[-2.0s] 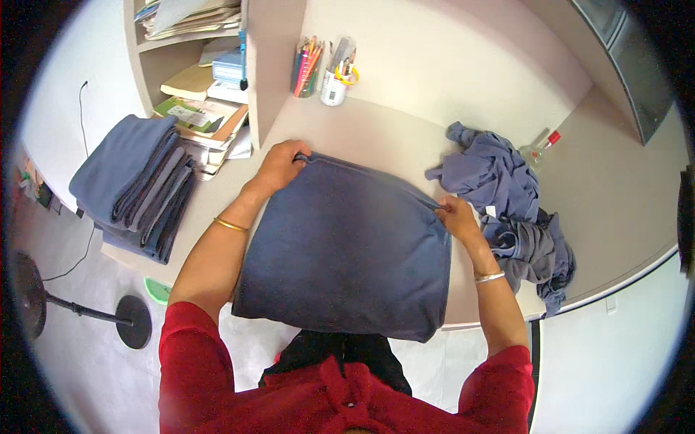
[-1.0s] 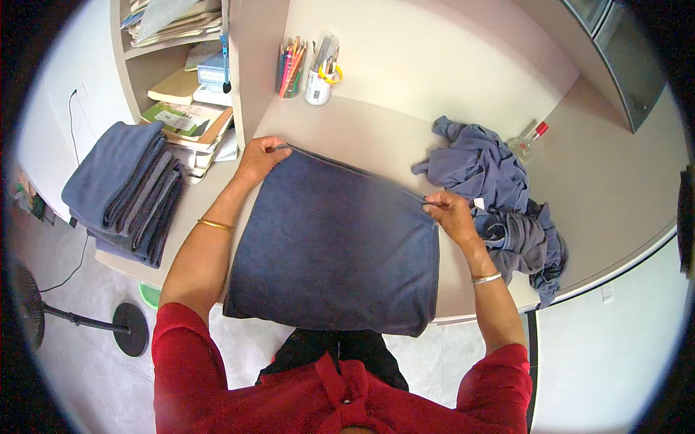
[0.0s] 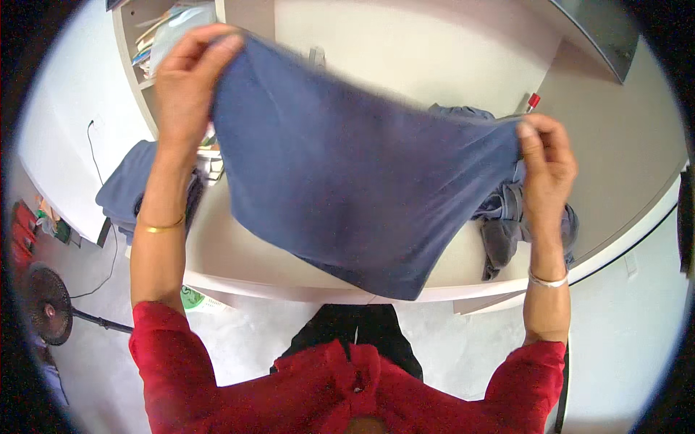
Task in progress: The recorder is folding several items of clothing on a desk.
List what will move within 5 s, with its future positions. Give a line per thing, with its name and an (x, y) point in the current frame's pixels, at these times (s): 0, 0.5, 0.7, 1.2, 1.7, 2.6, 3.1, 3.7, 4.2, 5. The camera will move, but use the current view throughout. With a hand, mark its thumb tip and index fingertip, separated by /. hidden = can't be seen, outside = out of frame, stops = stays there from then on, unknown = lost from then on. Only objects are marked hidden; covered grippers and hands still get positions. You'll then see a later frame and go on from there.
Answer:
blue-gray towel: (353, 174) (358, 149) (355, 180) (355, 233) (345, 216) (342, 212) (347, 213) stops
left hand: (234, 40)/(231, 29) (114, 40)/(125, 17) (87, 52)/(101, 29) (285, 151)/(285, 150) (280, 141)/(276, 138) (266, 289)/(268, 253) (312, 247)/(313, 216) (302, 181)/(296, 154) (297, 166)/(291, 146) (295, 155)/(294, 148)
right hand: (515, 127)/(514, 123) (625, 132)/(623, 116) (624, 121)/(617, 105) (436, 161)/(438, 156) (412, 136)/(413, 132) (420, 280)/(420, 236) (403, 248)/(405, 216) (400, 222)/(407, 187) (407, 167)/(412, 153) (412, 155)/(410, 152)

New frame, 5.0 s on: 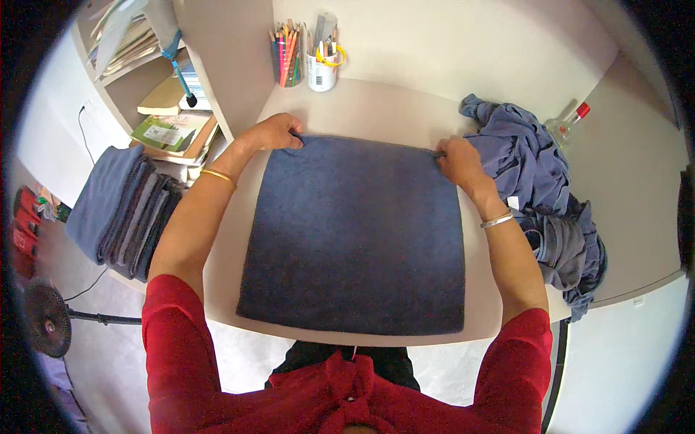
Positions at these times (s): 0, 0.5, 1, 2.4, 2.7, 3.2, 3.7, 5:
blue-gray towel: (355, 233) (357, 230) (354, 247) (353, 287) (353, 292) (353, 292) (353, 292) (385, 273)
left hand: (297, 148)/(297, 138) (291, 142)/(288, 135) (253, 154)/(260, 144) (238, 317)/(237, 307) (278, 307)/(273, 292) (323, 308)/(296, 242) (329, 276)/(314, 218) (413, 353)/(437, 327)
right hand: (443, 158)/(440, 153) (450, 158)/(454, 158) (482, 186)/(479, 178) (458, 339)/(459, 335) (477, 308)/(479, 304) (415, 318)/(434, 256) unknown

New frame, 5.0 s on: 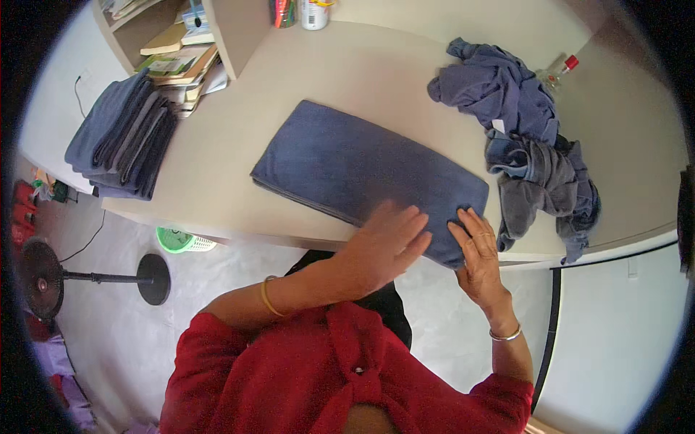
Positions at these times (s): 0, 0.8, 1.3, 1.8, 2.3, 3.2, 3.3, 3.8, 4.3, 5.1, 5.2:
blue-gray towel: (369, 174) (340, 239) (333, 189) (332, 183) (336, 183) (323, 191) (321, 189) (330, 195) (270, 167) (102, 94) (105, 107)
left hand: (401, 268)/(424, 234) (314, 310)/(332, 283) (289, 177)/(281, 144) (285, 163)/(273, 118) (329, 216)/(312, 153) (264, 226)/(246, 213) (279, 221)/(253, 206) (295, 200)/(292, 182) (226, 159)/(259, 115) (70, 92)/(85, 61) (74, 108)/(86, 81)
right hand: (461, 259)/(453, 227) (440, 307)/(443, 290) (385, 168)/(386, 150) (391, 163)/(397, 134) (357, 251)/(365, 186) (366, 153)/(372, 142) (362, 151)/(370, 142) (376, 144)/(381, 142) (379, 143)/(381, 142) (381, 147)/(382, 142) (382, 147)/(383, 142)

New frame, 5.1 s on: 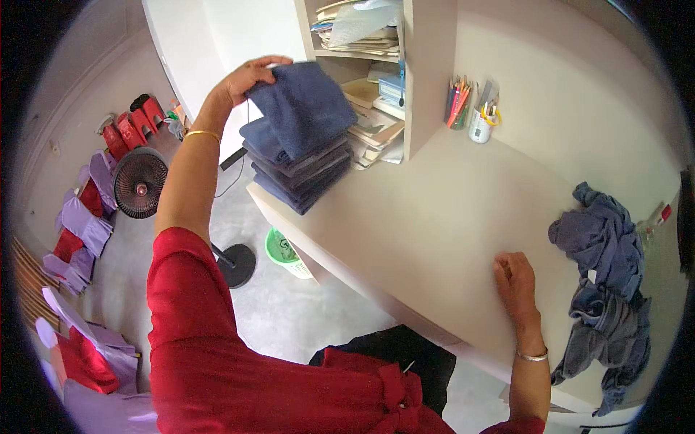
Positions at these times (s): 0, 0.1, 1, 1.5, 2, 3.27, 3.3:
blue-gray towel: (303, 106) (298, 117) (291, 117) (291, 121) stops
left hand: (272, 82)/(292, 66) (267, 97)/(284, 81) (272, 144)/(293, 125) (271, 105)/(274, 112) (314, 113)/(308, 94) (324, 360)/(326, 361) (322, 364)/(324, 366)

